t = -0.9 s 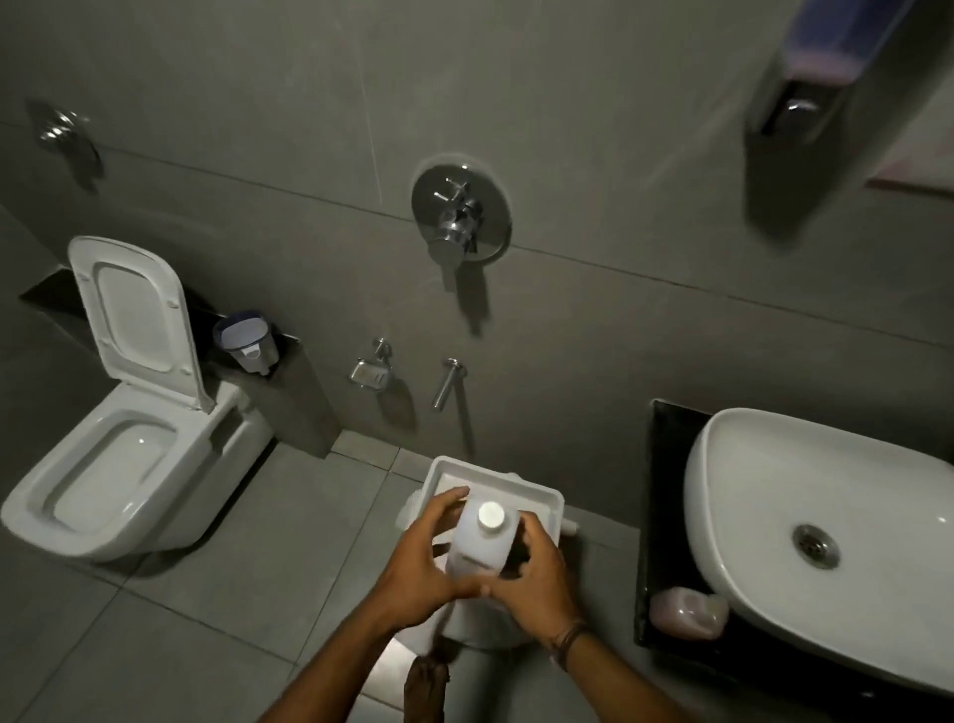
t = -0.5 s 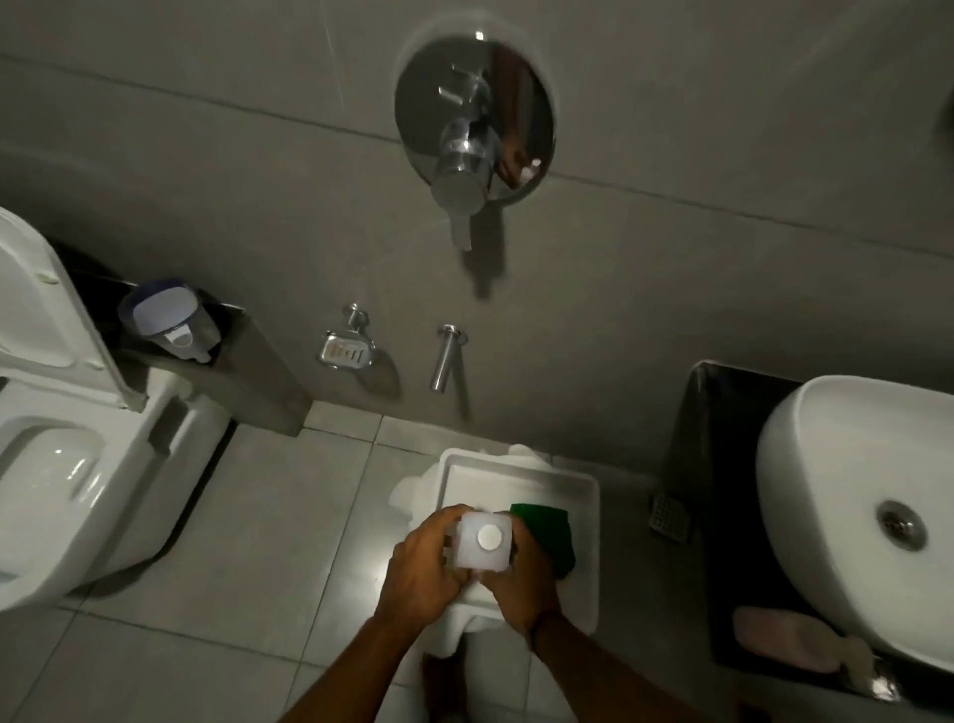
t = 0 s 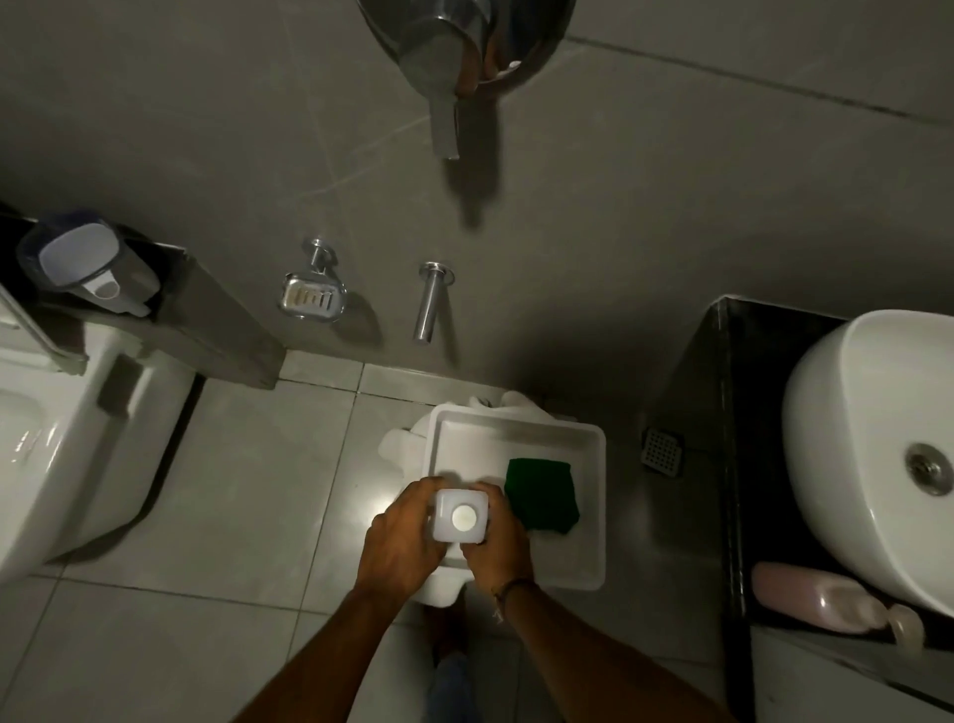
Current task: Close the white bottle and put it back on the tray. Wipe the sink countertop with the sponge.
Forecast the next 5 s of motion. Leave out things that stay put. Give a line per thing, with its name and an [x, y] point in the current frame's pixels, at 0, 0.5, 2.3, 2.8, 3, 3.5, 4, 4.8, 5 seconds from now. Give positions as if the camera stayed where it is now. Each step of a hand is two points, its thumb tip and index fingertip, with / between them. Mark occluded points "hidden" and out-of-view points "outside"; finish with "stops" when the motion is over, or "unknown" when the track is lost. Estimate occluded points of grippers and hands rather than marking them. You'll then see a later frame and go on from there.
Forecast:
green sponge: [541, 493] [534, 492] outside outside outside outside outside outside outside
left hand: [463, 528]/[442, 487] [471, 550]/[424, 477] outside outside outside outside outside outside outside
right hand: [460, 521]/[467, 495] [531, 529]/[542, 471] outside outside outside outside outside [948, 693]/outside outside

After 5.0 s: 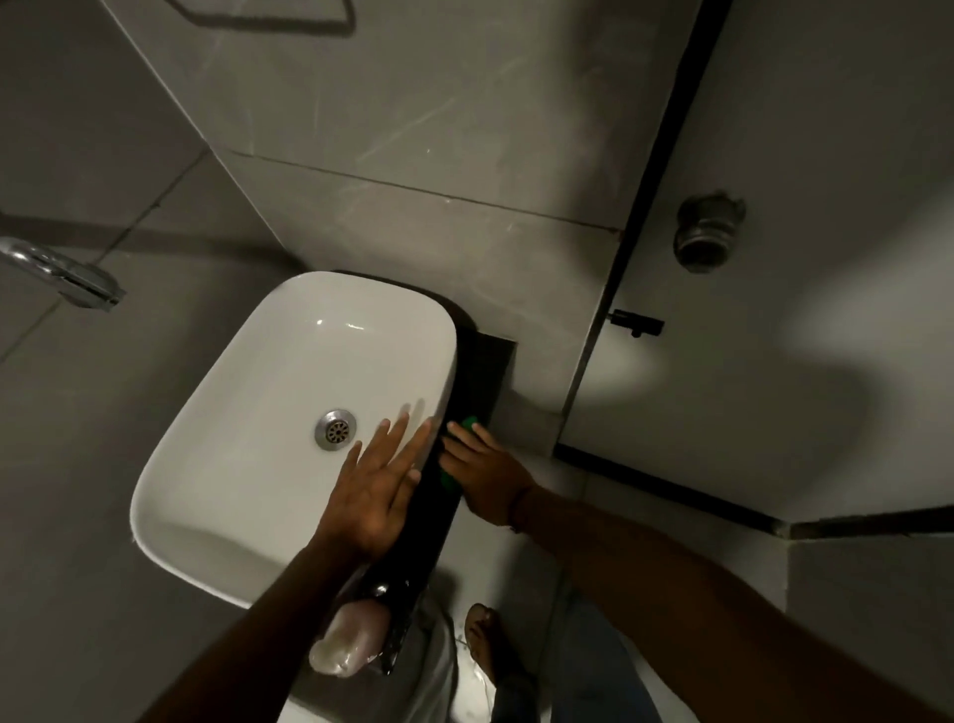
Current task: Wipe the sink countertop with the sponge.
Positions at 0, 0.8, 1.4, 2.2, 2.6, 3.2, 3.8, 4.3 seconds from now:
green sponge: [461, 449] [469, 450] [475, 450] [485, 406] [485, 369] [481, 663] outside outside
left hand: [412, 470]/[422, 423] [410, 469]/[421, 423] [413, 468]/[422, 423] [416, 465]/[418, 423] [424, 468]/[418, 413] outside outside outside
right hand: [466, 478]/[440, 449] [484, 570]/[437, 548] [486, 474]/[449, 445] [510, 414]/[464, 397] [503, 369]/[464, 350] [481, 691]/[501, 684] outside outside

